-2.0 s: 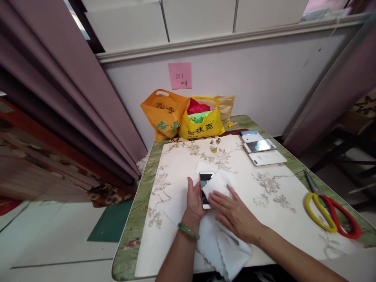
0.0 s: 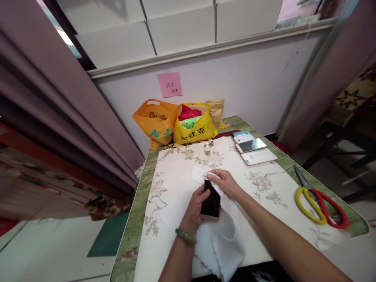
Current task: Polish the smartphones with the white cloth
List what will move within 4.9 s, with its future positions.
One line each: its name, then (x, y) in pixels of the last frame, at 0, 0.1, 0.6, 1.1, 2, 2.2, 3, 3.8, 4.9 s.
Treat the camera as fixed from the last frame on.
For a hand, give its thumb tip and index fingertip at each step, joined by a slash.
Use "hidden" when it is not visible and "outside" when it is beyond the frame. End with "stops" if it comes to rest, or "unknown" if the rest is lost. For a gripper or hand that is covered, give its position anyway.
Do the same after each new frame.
rose-gold smartphone with white front: (211, 198) (212, 199) (207, 191) (202, 174) (207, 199) (207, 207) (218, 190) (213, 183) hidden
white polishing cloth: (222, 235) (222, 235) (223, 235) (226, 230) (223, 235) (224, 236) (227, 233) (228, 231) (229, 224)
left hand: (212, 190)/(214, 186) (212, 189)/(214, 186) (209, 185)/(210, 183) (198, 169)/(199, 171) (199, 188)/(199, 201) (217, 196)/(209, 200) (217, 177)/(217, 184) (212, 174)/(211, 178) unknown
right hand: (209, 177)/(207, 178) (210, 176)/(209, 178) (214, 175)/(213, 177) (214, 177)/(219, 186) (218, 178)/(222, 187) (214, 183)/(220, 191) (226, 171)/(222, 180) (220, 176)/(221, 185) (219, 175)/(219, 182)

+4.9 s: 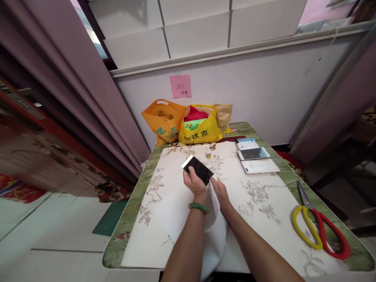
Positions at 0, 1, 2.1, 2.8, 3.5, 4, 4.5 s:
rose-gold smartphone with white front: hidden (191, 186) (193, 198) (194, 195) (195, 197) (181, 195) (185, 193)
white polishing cloth: (214, 227) hidden (203, 236) (203, 238) (204, 238) (204, 234) (201, 221)

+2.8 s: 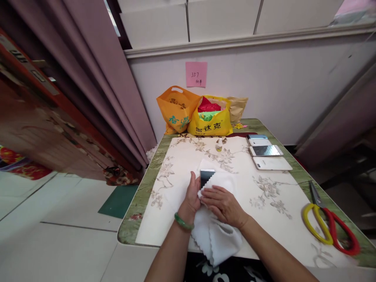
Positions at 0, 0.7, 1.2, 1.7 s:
rose-gold smartphone with white front: (207, 183) (207, 185) (195, 182) (198, 180)
white polishing cloth: (217, 223) (217, 223) (217, 220) (217, 207)
left hand: (196, 172)/(210, 173) (201, 176)/(210, 175) (189, 173)/(205, 175) (195, 180)/(201, 178)
right hand: (210, 206)/(200, 198) (222, 184)/(219, 176) (227, 183)/(223, 179) (198, 213)/(191, 194)

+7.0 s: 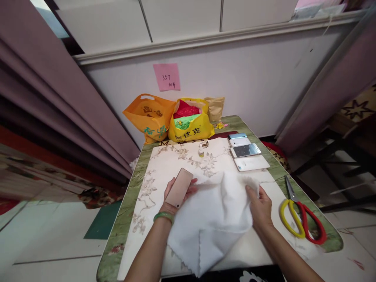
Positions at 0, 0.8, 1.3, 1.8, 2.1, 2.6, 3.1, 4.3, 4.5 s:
rose-gold smartphone with white front: (179, 188) (187, 187) (188, 184) (189, 189) (189, 192) (192, 192) (188, 185) (190, 198) (191, 200)
white polishing cloth: (213, 217) (214, 206) (197, 209) (194, 212) (197, 218) (199, 217) (197, 217) (195, 224) (195, 222)
left hand: (175, 178)/(190, 176) (181, 177)/(196, 175) (184, 185)/(193, 180) unknown
right hand: (247, 187)/(247, 185) (235, 188)/(240, 187) (202, 185)/(200, 182) (186, 214)/(179, 193) (194, 190)/(193, 172) (206, 180)/(205, 178) (187, 205)/(177, 200) (188, 210)/(178, 208) (189, 192)/(180, 188)

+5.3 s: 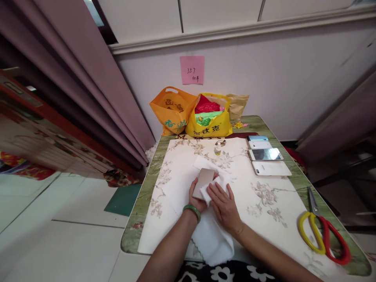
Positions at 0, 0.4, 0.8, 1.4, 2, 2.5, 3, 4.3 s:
white polishing cloth: (213, 222) (215, 219) (210, 220) (208, 223) (213, 220) (217, 213) (210, 212) (208, 214)
left hand: (199, 179)/(211, 175) (201, 179)/(207, 174) (202, 180)/(209, 180) (203, 181)/(208, 183) (200, 178)/(211, 177) (202, 177)/(214, 175) (202, 177)/(209, 178) (202, 179)/(207, 180)
right hand: (213, 201)/(207, 189) (216, 178)/(211, 168) (212, 199)/(204, 190) (213, 209)/(204, 203) (219, 180)/(219, 179) (237, 178)/(236, 176) (208, 189)/(202, 186) (204, 190)/(202, 190)

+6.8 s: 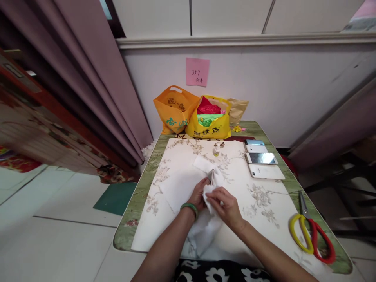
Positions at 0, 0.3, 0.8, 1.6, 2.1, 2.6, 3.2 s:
rose-gold smartphone with white front: (211, 183) (212, 188) (220, 196) (214, 192) (210, 193) (205, 187) (203, 179)
white polishing cloth: (208, 218) (212, 224) (217, 218) (215, 219) (215, 220) (208, 219) (217, 210)
left hand: (210, 180)/(213, 181) (213, 185)/(213, 178) (222, 192)/(224, 190) (215, 182)/(216, 180) (216, 187)/(217, 188) (203, 171)/(201, 168) (203, 174)/(201, 172)
right hand: (210, 199)/(206, 195) (221, 211)/(217, 210) (230, 173)/(229, 173) (220, 172)/(215, 170) (222, 178)/(218, 180) (222, 181)/(221, 187) (233, 175)/(226, 178)

